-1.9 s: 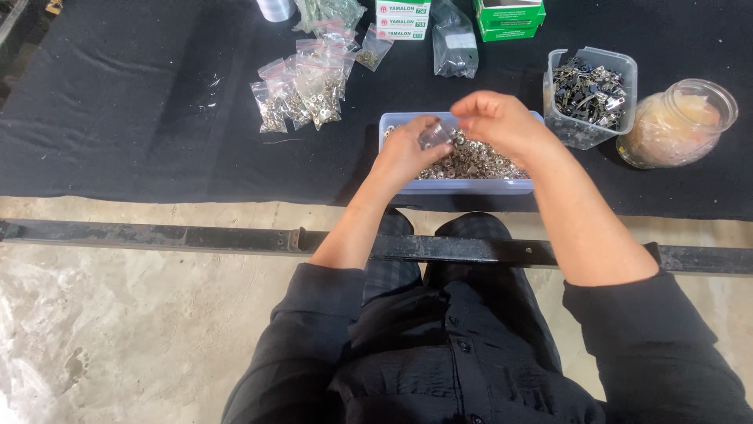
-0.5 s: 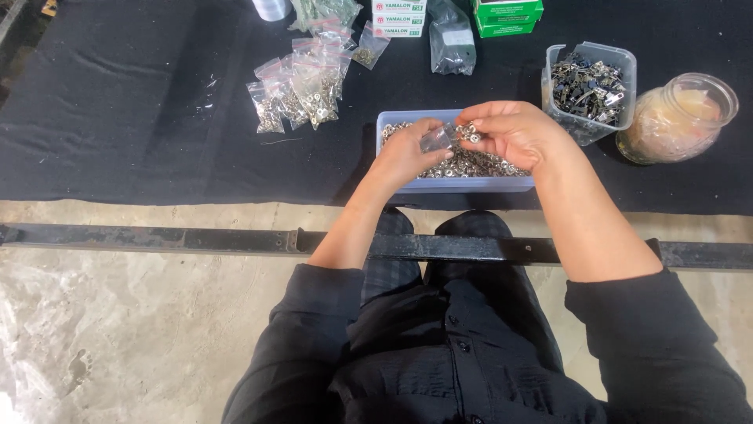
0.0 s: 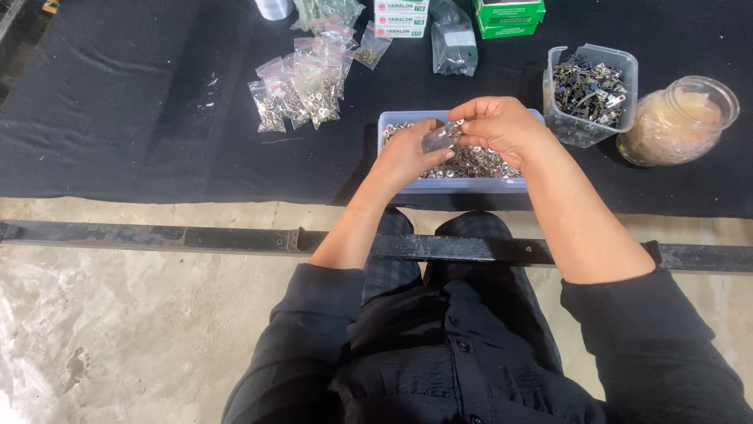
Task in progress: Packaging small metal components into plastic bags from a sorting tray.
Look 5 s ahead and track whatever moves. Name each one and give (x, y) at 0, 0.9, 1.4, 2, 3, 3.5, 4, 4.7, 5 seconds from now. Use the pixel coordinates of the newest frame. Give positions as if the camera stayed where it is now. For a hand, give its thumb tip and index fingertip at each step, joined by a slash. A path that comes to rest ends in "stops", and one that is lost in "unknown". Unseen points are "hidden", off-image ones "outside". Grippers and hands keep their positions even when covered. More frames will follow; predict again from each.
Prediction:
small clear zip bag: (438, 139) (438, 137) (412, 117) (419, 121) (433, 134) (432, 134) (433, 134) (432, 133) (424, 122)
pinch of silver metal parts: hidden hidden hidden (458, 143) (466, 119) (458, 113) (447, 117) hidden hidden
left hand: (453, 157)/(438, 126) (453, 155)/(442, 127) (428, 123)/(414, 102) (436, 130)/(422, 106) (446, 152)/(442, 119) (446, 151)/(442, 120) (449, 151)/(442, 119) (446, 145)/(440, 116) (436, 134)/(426, 106)
right hand: (462, 129)/(452, 114) (459, 128)/(444, 114) (463, 142)/(454, 136) (456, 149)/(453, 140) (472, 118)/(466, 102) (457, 121)/(446, 104) (452, 125)/(437, 117) (457, 114)/(429, 107) (464, 142)/(454, 134)

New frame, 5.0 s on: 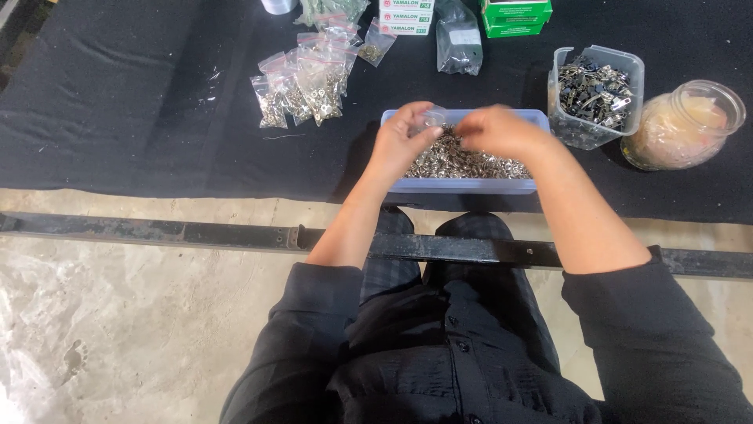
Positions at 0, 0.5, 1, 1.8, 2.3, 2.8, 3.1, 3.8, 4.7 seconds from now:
small clear zip bag: (427, 121) (425, 121) (424, 120) (435, 130) (431, 130) (429, 129) (433, 131) stops
pinch of silver metal parts: hidden (470, 151) (483, 136) (455, 109) hidden hidden hidden hidden hidden
pinch of silver metal parts: hidden hidden hidden hidden hidden hidden hidden (477, 136) (450, 117)
left hand: (439, 133)/(430, 105) (439, 132)/(429, 105) (436, 127)/(428, 102) (448, 145)/(444, 112) (447, 141)/(441, 107) (446, 141)/(439, 111) (444, 143)/(439, 110) (448, 156)/(444, 116) (448, 149)/(446, 118)
right hand: (467, 142)/(457, 134) (471, 162)/(460, 158) (479, 137)/(474, 124) (456, 114)/(445, 99) (450, 110)/(433, 111) (451, 108)/(436, 108) (473, 176)/(468, 154) (478, 130)/(473, 122) (452, 113)/(447, 111)

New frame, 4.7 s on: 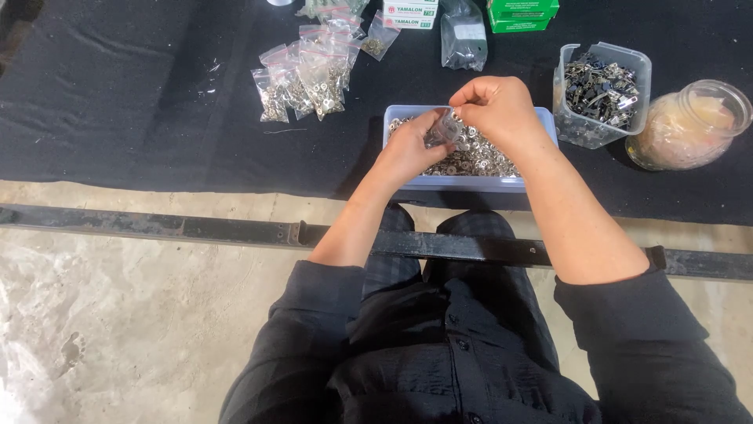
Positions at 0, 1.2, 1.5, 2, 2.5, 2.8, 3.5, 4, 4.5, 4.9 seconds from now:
small clear zip bag: (441, 131) (454, 140) (447, 156) (461, 182) (369, 161) (285, 112) (294, 106) stops
small yellowish clear zip bag: hidden hidden hidden hidden hidden hidden hidden hidden (710, 109) (750, 88)
left hand: (452, 147)/(451, 115) (462, 167)/(456, 155) (458, 189)/(454, 165) (458, 158)/(469, 152) (366, 141)/(370, 139) (271, 93)/(279, 92) (278, 93)/(268, 66) (421, 126)/(408, 83) (424, 134)/(413, 94) (427, 136)/(416, 94)
right hand: (457, 110)/(452, 108) (459, 122)/(451, 109) (468, 136)/(464, 139) (466, 149)/(478, 161) (507, 172)/(507, 154) (520, 188)/(516, 182) (518, 195)/(515, 192) outside (735, 108)/(726, 117) outside

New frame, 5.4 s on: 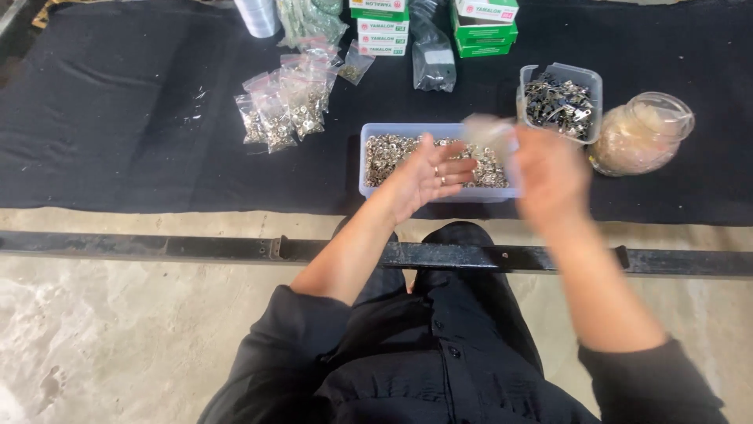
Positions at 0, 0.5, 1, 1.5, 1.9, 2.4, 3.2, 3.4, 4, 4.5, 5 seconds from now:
small yellowish clear zip bag: (489, 137) (437, 172) (434, 176) (436, 205) (425, 263) (420, 261) (400, 130) (403, 132) (407, 136) (416, 145) (418, 144)
pinch of silver metal parts: hidden hidden hidden hidden hidden hidden hidden hidden (451, 150) (454, 137) (447, 121)
left hand: (422, 134)/(465, 145) (431, 159)/(435, 162) (436, 163)/(442, 161) (436, 204)/(447, 197) (437, 255)/(448, 261) (431, 268)/(443, 254) (418, 137)/(403, 110) (421, 140)/(407, 114) (425, 149)/(413, 120) (432, 159)/(423, 130) (435, 159)/(425, 131)
right hand: (530, 146)/(524, 151) (472, 157)/(474, 139) (451, 170)/(452, 166) (442, 216)/(436, 209) (441, 278)/(426, 279) (427, 280)/(437, 278) (474, 161)/(462, 153) (458, 159)/(448, 152) (452, 156)/(447, 145) (459, 132)/(451, 121) (442, 130)/(436, 114)

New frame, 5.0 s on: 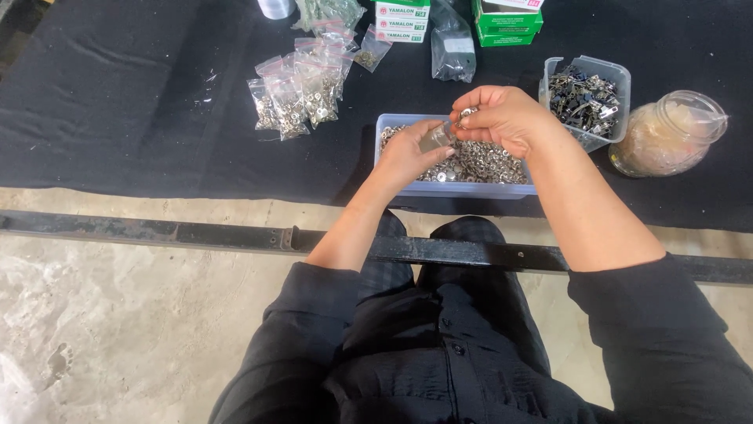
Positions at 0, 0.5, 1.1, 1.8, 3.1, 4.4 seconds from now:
small yellowish clear zip bag: (437, 138) (435, 134) (433, 134) (424, 129) (431, 133) (434, 136)
pinch of silver metal parts: hidden hidden hidden hidden (481, 137) (451, 118)
left hand: (453, 154)/(443, 125) (450, 151)/(440, 126) (449, 143)/(440, 123) (442, 136)/(433, 117) (449, 149)/(438, 120) (449, 146)/(440, 126)
right hand: (462, 125)/(456, 107) (456, 127)/(448, 109) (448, 121)/(436, 114) (463, 117)/(449, 113) (479, 128)/(474, 118) (451, 126)/(439, 126)

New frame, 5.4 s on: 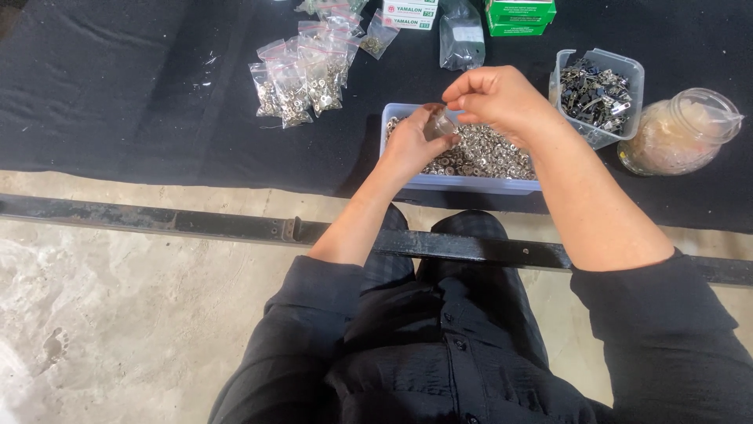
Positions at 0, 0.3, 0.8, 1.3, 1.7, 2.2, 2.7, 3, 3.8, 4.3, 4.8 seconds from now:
small yellowish clear zip bag: (439, 125) (437, 125) (437, 124) (438, 125) (441, 126) (439, 125) (438, 124) (438, 124) (433, 121) (418, 117) (440, 131)
pinch of silver metal parts: hidden hidden hidden (484, 138) (477, 111) (460, 106) (458, 106) (459, 106) hidden hidden hidden
pinch of silver metal parts: hidden hidden hidden hidden hidden hidden hidden hidden hidden (465, 156) (490, 134)
left hand: (459, 137)/(443, 108) (456, 140)/(444, 109) (453, 138)/(442, 107) (455, 138)/(443, 108) (458, 143)/(448, 113) (454, 138)/(449, 114) (455, 135)/(446, 113) (456, 135)/(446, 111) (451, 131)/(441, 107) (426, 104)/(420, 90) (456, 145)/(451, 114)
right hand: (460, 102)/(445, 101) (467, 163)/(463, 140) (467, 156)/(458, 141) (484, 136)/(484, 124) (480, 109)/(479, 95) (456, 118)/(446, 109) (459, 120)/(441, 111) (453, 116)/(441, 111) (463, 96)/(455, 89) (466, 166)/(458, 157) (491, 136)/(488, 124)

